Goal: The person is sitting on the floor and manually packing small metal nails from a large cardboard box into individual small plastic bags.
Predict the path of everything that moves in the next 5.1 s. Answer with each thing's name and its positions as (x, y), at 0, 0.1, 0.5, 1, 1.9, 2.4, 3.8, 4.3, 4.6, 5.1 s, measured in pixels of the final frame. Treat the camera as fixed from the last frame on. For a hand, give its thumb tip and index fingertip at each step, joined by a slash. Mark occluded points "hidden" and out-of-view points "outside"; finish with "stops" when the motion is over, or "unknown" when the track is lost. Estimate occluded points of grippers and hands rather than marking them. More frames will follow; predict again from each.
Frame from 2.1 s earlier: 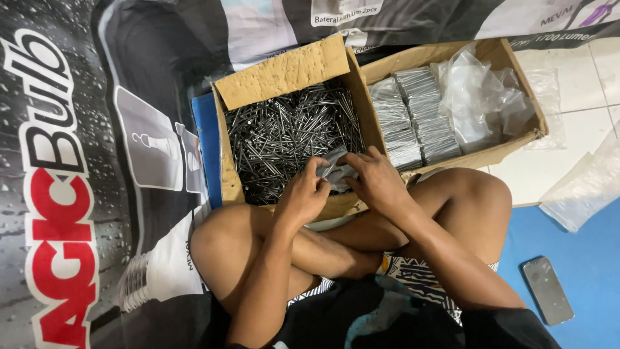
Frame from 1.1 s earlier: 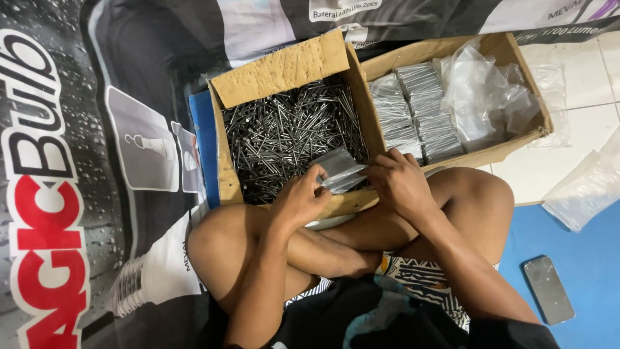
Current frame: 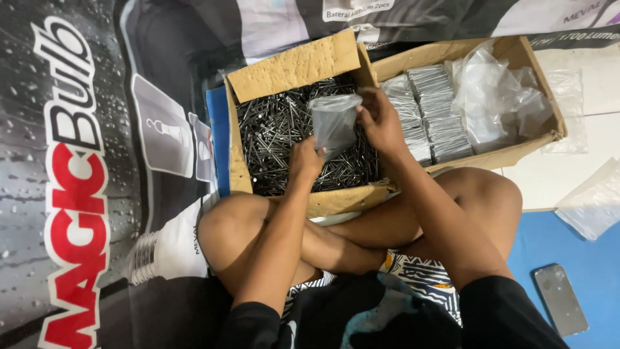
small clear plastic bag of nails: (334, 124) (335, 127) (335, 133) (331, 128) (334, 133) (343, 144) (351, 173) (350, 171) (353, 168) (342, 164)
left hand: (325, 153)/(321, 145) (322, 150)/(320, 145) (321, 156)/(318, 150) (321, 150)/(318, 148) (325, 150)/(323, 147) (328, 148)/(328, 146) (335, 189)/(329, 184) (327, 179)/(325, 172) (347, 181)/(347, 180) (320, 166)/(321, 167)
right hand: (356, 107)/(359, 89) (360, 116)/(367, 85) (344, 148)/(349, 141) (341, 140)/(348, 140) (345, 141)/(349, 140) (363, 137)/(361, 132) (373, 176)/(375, 161) (364, 186)/(364, 177) (376, 161)/(374, 159) (354, 172)/(350, 169)

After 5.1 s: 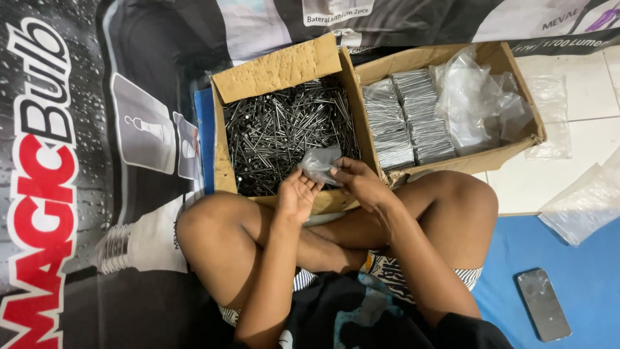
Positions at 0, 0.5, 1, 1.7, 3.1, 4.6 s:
left hand: (301, 167)/(303, 168) (312, 153)/(312, 159) (318, 157)/(317, 162) (318, 171)/(311, 170) (320, 169)/(316, 171) (327, 177)/(312, 167)
right hand: (331, 173)/(328, 170) (345, 150)/(342, 142) (340, 147)/(345, 142) (330, 172)/(339, 152) (356, 168)/(354, 163) (344, 182)/(343, 163)

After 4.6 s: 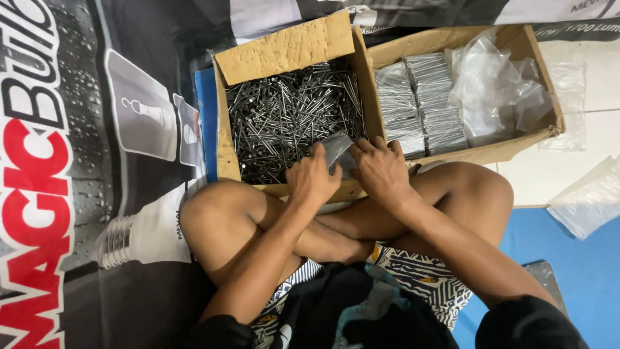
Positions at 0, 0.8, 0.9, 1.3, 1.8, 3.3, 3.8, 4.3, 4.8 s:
small clear plastic bag of nails: (337, 152) (337, 158) (337, 157) (339, 158) (339, 154) (335, 149) (328, 138) (338, 157) (335, 160)
left hand: (338, 168)/(322, 157) (326, 171)/(322, 165) (328, 170)/(323, 166) (329, 171)/(324, 165) (327, 166)/(324, 159) (316, 153)/(314, 149) (305, 133)/(304, 129) (319, 177)/(320, 161) (313, 178)/(317, 163)
right hand: (354, 172)/(353, 153) (366, 122)/(360, 114) (360, 114)/(356, 113) (350, 123)/(347, 126) (337, 120)/(339, 109) (359, 159)/(352, 148) (351, 144)/(350, 140) (363, 169)/(356, 163) (361, 173)/(357, 168)

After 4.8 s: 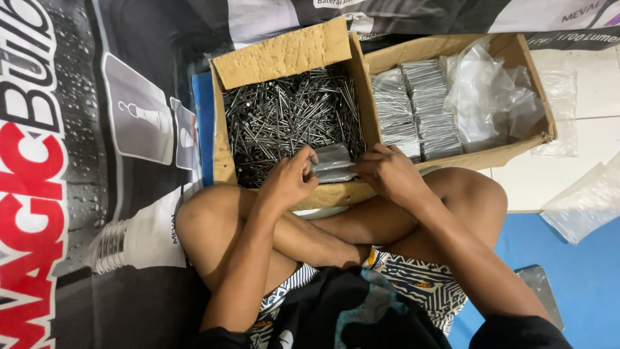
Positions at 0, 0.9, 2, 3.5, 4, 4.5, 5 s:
small clear plastic bag of nails: (332, 164) (331, 179) (333, 185) (333, 185) (333, 185) (326, 186) (326, 185)
small pinch of metal nails: hidden hidden hidden (326, 137) (353, 163) (343, 195) hidden
left hand: (310, 181)/(314, 166) (308, 188)/(312, 172) (288, 136)/(291, 122) (320, 134)/(319, 129) (300, 127)/(292, 123) (302, 137)/(299, 134) (296, 147)/(293, 137)
right hand: (357, 177)/(353, 172) (358, 186)/(353, 181) (337, 148)/(330, 136) (328, 140)/(324, 133) (356, 169)/(350, 145) (347, 199)/(341, 193) (344, 191)/(346, 186)

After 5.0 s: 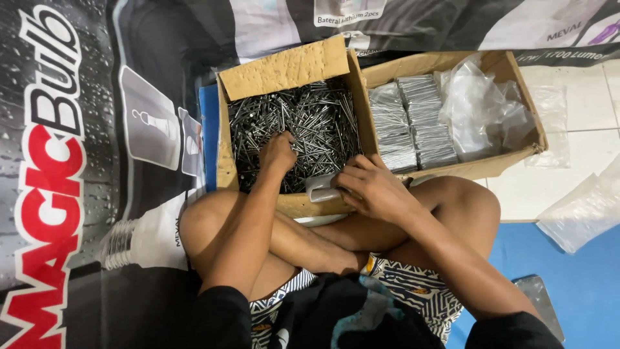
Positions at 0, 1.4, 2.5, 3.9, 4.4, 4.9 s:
left hand: (296, 154)/(293, 145) (300, 135)/(299, 131) (313, 178)/(308, 174) (325, 215)/(331, 199) (317, 210)/(313, 209) (313, 220)/(315, 203)
right hand: (341, 193)/(342, 188) (375, 160)/(369, 156) (376, 152)/(371, 146) (358, 205)/(350, 195) (357, 201)/(359, 197) (350, 212)/(348, 193)

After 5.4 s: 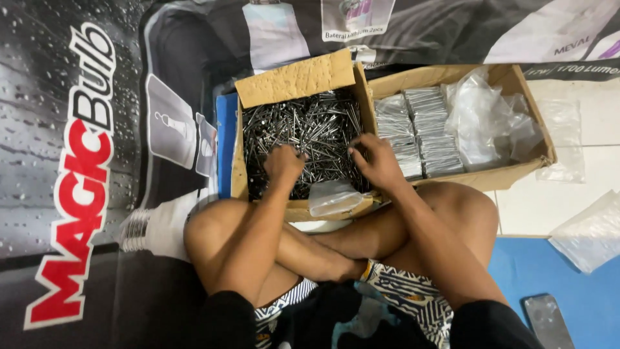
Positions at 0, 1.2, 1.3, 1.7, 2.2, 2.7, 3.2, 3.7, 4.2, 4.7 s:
small pinch of metal nails: hidden (338, 148) (332, 154) (332, 158) (334, 173) (333, 189) (332, 198) hidden hidden hidden
left hand: (306, 159)/(298, 161) (321, 157)/(318, 157) (319, 159)/(317, 159) (323, 164)/(322, 156) (325, 202)/(317, 189) (323, 209)/(314, 195) (313, 197)/(311, 195) (321, 190)/(308, 192) stops
right hand: (350, 151)/(347, 146) (353, 151)/(367, 123) (344, 153)/(358, 117) (340, 165)/(337, 155) (336, 179)/(333, 169) (328, 192)/(325, 187) (330, 199)/(326, 195) (337, 190)/(340, 194) (343, 203)/(340, 188) (361, 201)/(354, 188)

